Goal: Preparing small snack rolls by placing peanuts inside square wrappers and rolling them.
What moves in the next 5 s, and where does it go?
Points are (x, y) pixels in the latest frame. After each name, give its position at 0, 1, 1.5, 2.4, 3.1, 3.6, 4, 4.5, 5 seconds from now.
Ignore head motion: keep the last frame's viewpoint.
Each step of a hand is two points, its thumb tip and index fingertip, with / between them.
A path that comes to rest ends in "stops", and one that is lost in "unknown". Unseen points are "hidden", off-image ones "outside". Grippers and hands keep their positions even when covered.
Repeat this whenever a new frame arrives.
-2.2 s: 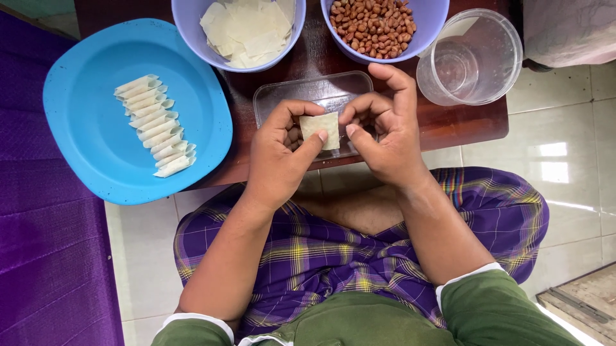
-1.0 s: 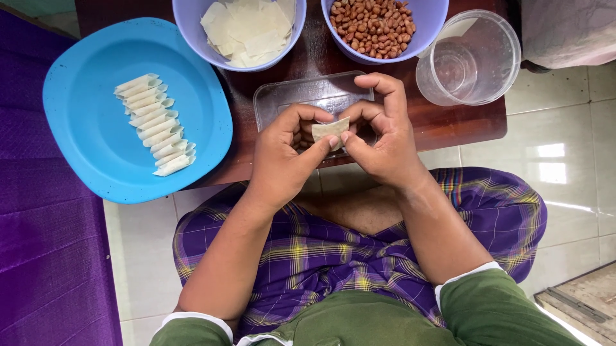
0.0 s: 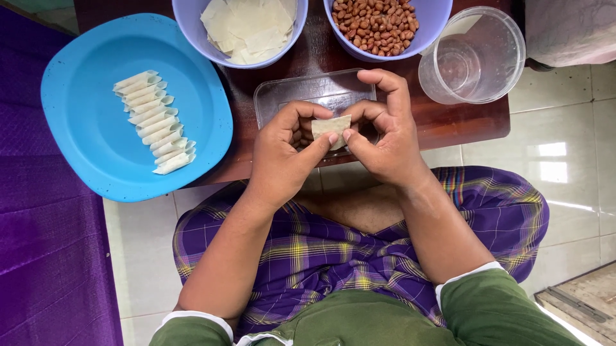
left hand: (334, 135)/(330, 115) (325, 134)/(320, 108) (324, 134)/(324, 105) (327, 135)/(326, 106) (322, 135)/(323, 107) (323, 134)/(321, 107) (322, 129)/(321, 106) stops
right hand: (346, 130)/(365, 67) (357, 120)/(378, 71) (344, 132)/(372, 58) (349, 125)/(370, 67) (348, 127)/(370, 70) (345, 129)/(364, 72) (338, 121)/(360, 77) (332, 126)/(351, 75) (332, 128)/(351, 79)

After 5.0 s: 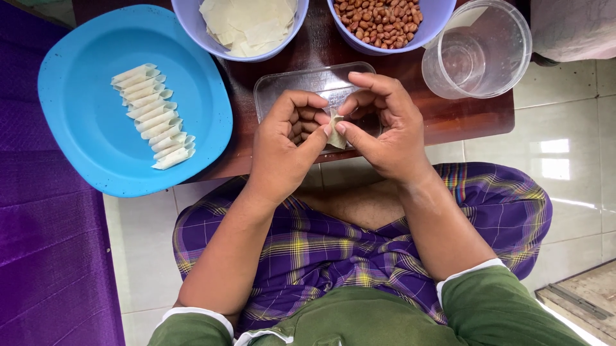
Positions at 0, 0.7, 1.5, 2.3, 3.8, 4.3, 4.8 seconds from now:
pale square wrapper: (336, 130) (337, 134) (335, 124) (307, 155) (343, 114) (343, 108) (340, 117)
pale square wrapper: hidden hidden (335, 117) (275, 80) (264, 24) stops
left hand: (328, 128)/(325, 104) (328, 130)/(340, 112) (322, 135)/(333, 112) (254, 98)/(237, 52) (338, 124)/(334, 89) (331, 120)/(336, 81) (330, 125)/(335, 87)
right hand: (334, 125)/(352, 75) (338, 119)/(351, 87) (340, 121)/(354, 101) (305, 141)/(302, 104) (362, 109)/(375, 52) (357, 119)/(369, 61) (355, 117)/(368, 61)

